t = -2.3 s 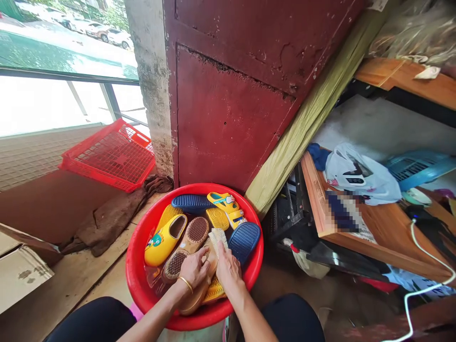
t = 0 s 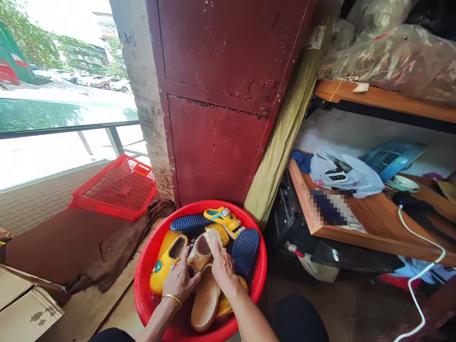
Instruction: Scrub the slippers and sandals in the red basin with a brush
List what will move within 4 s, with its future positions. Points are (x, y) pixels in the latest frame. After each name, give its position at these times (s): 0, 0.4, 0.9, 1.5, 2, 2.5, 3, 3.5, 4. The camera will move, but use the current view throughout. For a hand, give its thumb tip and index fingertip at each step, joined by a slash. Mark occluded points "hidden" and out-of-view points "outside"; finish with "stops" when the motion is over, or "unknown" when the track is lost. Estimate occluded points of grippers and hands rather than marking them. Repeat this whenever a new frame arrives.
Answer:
scrub brush with blue handle: (214, 243) (214, 270) (207, 284) (204, 276) (220, 254) (216, 276) (208, 252) (210, 254) (208, 264)
tan sandal with brown tread: (199, 255) (202, 257) (198, 261) (203, 262) (193, 259) (200, 266) (194, 276) stops
left hand: (195, 273)/(188, 249) (197, 277)/(190, 256) (197, 274)/(185, 257) (201, 279)/(190, 258) (187, 256)/(193, 257) (203, 280)/(204, 266) (199, 275)/(205, 267) (183, 260)/(200, 268) (184, 261)/(202, 265)
right hand: (220, 261)/(215, 242) (230, 297)/(218, 272) (220, 316)/(208, 284) (221, 299)/(208, 275) (231, 271)/(226, 251) (229, 302)/(216, 277) (227, 270)/(211, 253) (225, 275)/(209, 258) (224, 286)/(209, 267)

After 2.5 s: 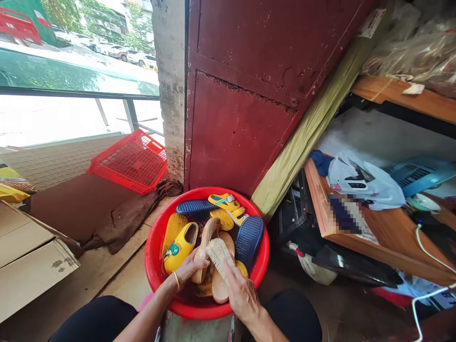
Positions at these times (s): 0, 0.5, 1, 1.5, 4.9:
scrub brush with blue handle: (220, 258) (214, 236) (216, 237) (213, 247) (211, 249)
tan sandal with brown tread: (205, 247) (200, 255) (199, 255) (200, 253) (198, 242)
left hand: (208, 260)/(208, 248) (205, 255)/(209, 248) (190, 239)/(204, 249) (191, 240)/(207, 247) (204, 255)/(202, 242)
right hand: (230, 284)/(220, 259) (230, 255)/(217, 237) (229, 260)/(215, 241) (227, 269)/(214, 249) (222, 264)/(213, 248)

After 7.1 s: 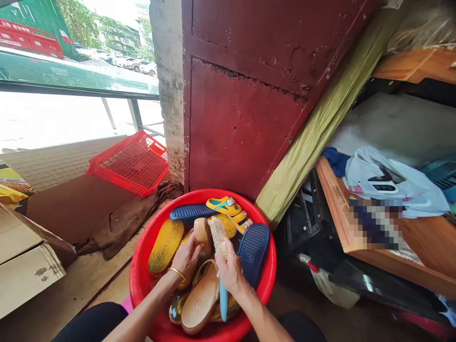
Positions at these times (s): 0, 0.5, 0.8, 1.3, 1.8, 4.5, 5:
scrub brush with blue handle: (219, 242) (201, 222) (203, 219) (207, 247) (206, 256) hidden (215, 276)
tan sandal with brown tread: (202, 238) (202, 253) (200, 256) (194, 245) (191, 243) (186, 281) (185, 278)
left hand: (205, 243)/(204, 237) (203, 242)/(203, 246) (201, 242)/(202, 246) (194, 240)/(191, 245) (192, 247)/(194, 243) (185, 299)/(182, 284) (187, 292)/(186, 265)
right hand: (221, 252)/(224, 234) (212, 245)/(204, 226) (212, 244)/(206, 224) (217, 268)/(208, 249) (217, 274)/(206, 254) unknown

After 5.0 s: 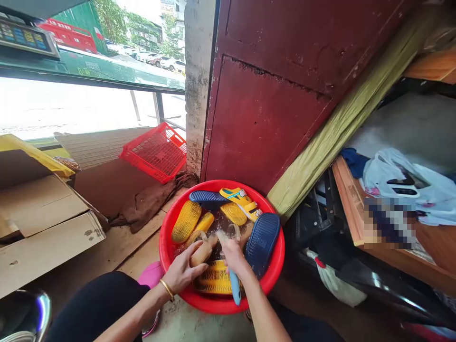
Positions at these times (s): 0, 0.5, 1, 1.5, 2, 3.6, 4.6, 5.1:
scrub brush with blue handle: (228, 255) (226, 248) (229, 236) (224, 238) (214, 246) (233, 237) (227, 256) (227, 255)
tan sandal with brown tread: (204, 251) (212, 238) (218, 240) (215, 244) (208, 254) (216, 248) stops
left hand: (207, 261)/(204, 241) (219, 248)/(216, 237) (221, 253)/(222, 230) (219, 255)/(222, 240) (218, 269)/(218, 259) (216, 258)/(217, 252) (222, 253)/(226, 243) (221, 245)/(224, 242)
right hand: (226, 245)/(223, 244) (225, 264)/(227, 243) (229, 242)/(228, 236) (223, 259)/(223, 240) (217, 259)/(213, 256) (234, 245)/(233, 234) (231, 282)/(228, 257) (231, 273)/(228, 250)

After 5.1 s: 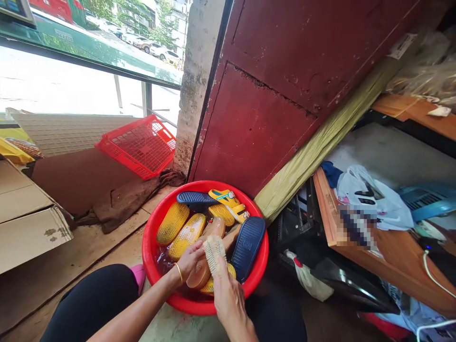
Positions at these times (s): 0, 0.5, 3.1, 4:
scrub brush with blue handle: (216, 256) (216, 255) (238, 237) (232, 245)
tan sandal with brown tread: (204, 253) (203, 257) (211, 246) (206, 249)
left hand: (211, 247)/(213, 244) (210, 247)/(211, 248) (220, 242)/(218, 239) (221, 271)/(227, 262)
right hand: (220, 275)/(217, 252) (219, 274)/(218, 252) (240, 252)/(240, 240) (235, 257)/(233, 245)

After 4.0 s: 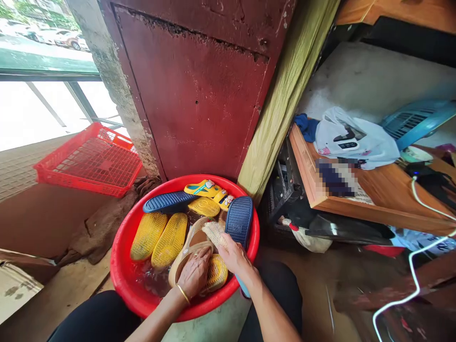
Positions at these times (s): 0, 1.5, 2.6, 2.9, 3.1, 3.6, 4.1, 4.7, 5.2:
scrub brush with blue handle: (216, 236) (208, 244) stops
tan sandal with brown tread: (190, 249) (182, 252) stops
left hand: (211, 265)/(216, 253) (196, 251)/(194, 254) (188, 254)/(189, 253) (193, 255)/(192, 253) (192, 256)/(193, 254) (194, 254)/(195, 252) (197, 259)/(196, 251) (199, 260)/(198, 252) (203, 252)/(201, 249)
right hand: (221, 248)/(218, 235) (217, 260)/(213, 242) (216, 261)/(211, 244) stops

